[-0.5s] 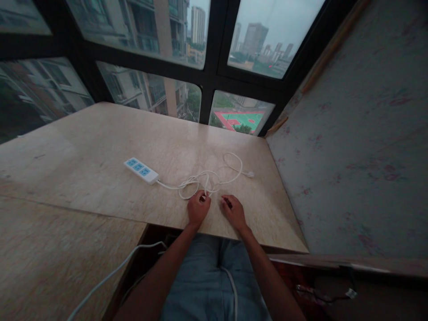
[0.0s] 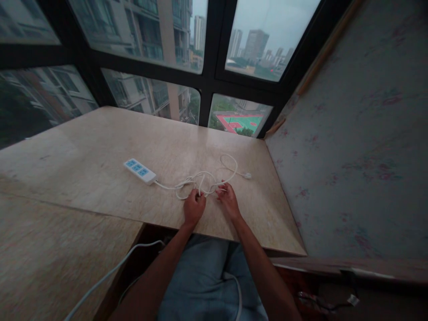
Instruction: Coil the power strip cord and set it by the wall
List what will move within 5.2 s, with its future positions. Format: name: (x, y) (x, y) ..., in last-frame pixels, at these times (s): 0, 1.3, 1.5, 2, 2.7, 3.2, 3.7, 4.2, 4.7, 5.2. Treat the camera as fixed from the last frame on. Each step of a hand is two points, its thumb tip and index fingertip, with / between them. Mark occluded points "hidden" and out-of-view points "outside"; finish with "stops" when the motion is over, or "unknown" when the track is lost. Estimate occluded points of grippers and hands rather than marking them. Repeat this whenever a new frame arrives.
white power strip with cord: (140, 170) (140, 171) (141, 171) (142, 171) (145, 171) stops
left hand: (203, 196)/(202, 195) (200, 195)/(194, 200) (201, 195)/(195, 199) (201, 194)/(196, 195) (194, 200)/(195, 206) (195, 214)/(194, 207) (207, 201)/(204, 195) (205, 225)/(212, 223) (211, 231)/(209, 217) (217, 193)/(218, 192)
right hand: (218, 191)/(221, 183) (221, 182)/(222, 182) (222, 182)/(224, 182) (214, 197)/(211, 193) (216, 190)/(213, 190) (216, 191)/(214, 189) (216, 191)/(215, 189) (218, 187)/(218, 187) stops

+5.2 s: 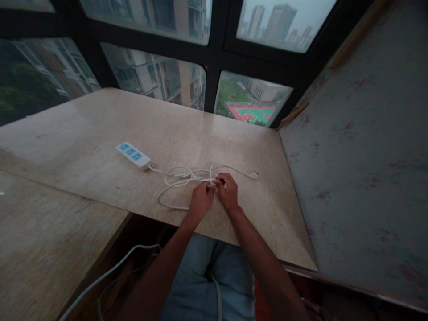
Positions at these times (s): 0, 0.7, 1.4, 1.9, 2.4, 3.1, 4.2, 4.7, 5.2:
white power strip with cord: (133, 155) (135, 154) (132, 154) (122, 151) (130, 153) (134, 153) (140, 151) stops
left hand: (214, 187)/(215, 185) (185, 241)/(194, 245) (154, 197)/(149, 193) (232, 179)/(244, 180) (251, 191)/(261, 181) (176, 180)/(176, 169) (164, 187)/(169, 182) stops

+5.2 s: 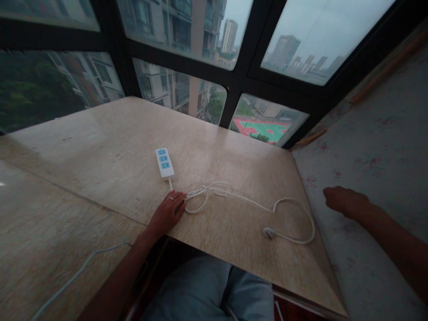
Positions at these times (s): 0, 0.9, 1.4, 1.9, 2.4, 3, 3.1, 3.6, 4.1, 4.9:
white power strip with cord: (165, 164) (163, 165) (165, 165) (169, 165) (170, 165) (171, 169) (171, 171) (174, 179) (179, 182) (180, 184)
left hand: (185, 204)/(189, 197) (178, 201)/(180, 195) (196, 203)/(191, 202) (206, 196)/(202, 194) (208, 194)/(207, 190) (210, 189)/(212, 189) (207, 187)/(211, 189) (207, 192)/(207, 191) (206, 196)/(208, 197) (202, 202)/(202, 200)
right hand: (325, 187)/(330, 194) (220, 191)/(215, 195) (230, 198)/(225, 195) (228, 222)/(223, 208) (226, 186)/(222, 194) (217, 194)/(218, 197) (218, 194)/(218, 196) (225, 205)/(226, 207) (218, 192)/(219, 199) (216, 200)/(219, 204)

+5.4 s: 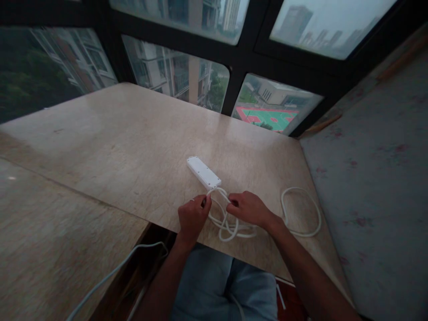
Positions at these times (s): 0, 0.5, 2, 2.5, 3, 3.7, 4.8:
white power strip with cord: (204, 173) (203, 176) (220, 194) (222, 211) (257, 193) (313, 206) (276, 170)
left hand: (208, 196)/(206, 199) (212, 201)/(211, 200) (211, 197)/(204, 209) (208, 191)/(203, 204) (205, 189)/(203, 202) (205, 193)/(203, 184) (204, 193)/(204, 197)
right hand: (229, 204)/(233, 210) (223, 211)/(228, 214) (224, 239)/(224, 241) (259, 239)/(247, 238) (304, 216)/(305, 214) (300, 198)/(306, 195) (253, 146)/(253, 151)

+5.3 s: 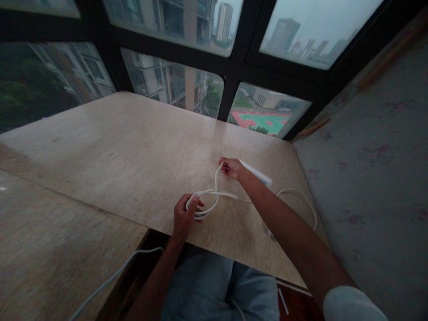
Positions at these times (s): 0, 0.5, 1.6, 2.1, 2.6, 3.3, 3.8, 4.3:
white power strip with cord: (256, 174) (252, 175) (256, 174) (254, 171) (228, 164) (230, 166) stops
left hand: (197, 196)/(198, 202) (198, 199)/(199, 200) (219, 198)/(211, 195) (240, 174)/(236, 166) (212, 165)/(210, 170) (229, 224)/(227, 214) (231, 221)/(225, 210) (226, 216)/(222, 209)
right hand: (220, 158)/(221, 162) (228, 165)/(225, 174) (240, 228)/(230, 221) (248, 239)/(240, 237) (251, 229)/(246, 226) (243, 221)/(237, 217) (238, 222)/(233, 214) (273, 213)/(269, 203)

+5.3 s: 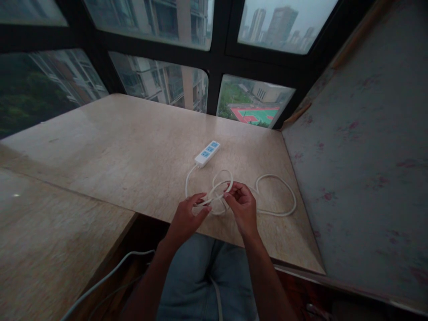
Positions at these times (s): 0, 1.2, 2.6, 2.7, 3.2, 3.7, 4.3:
left hand: (208, 207)/(207, 195) (163, 182)/(165, 181) (149, 181)/(150, 180) (151, 182)/(152, 182) (197, 187)/(191, 171) (191, 175)/(193, 172) (185, 179)/(188, 177)
right hand: (225, 193)/(228, 187) (260, 172)/(257, 174) (265, 169)/(264, 171) (262, 170)/(260, 173) (245, 174)/(241, 174) (240, 180)/(235, 177) (255, 189)/(250, 187)

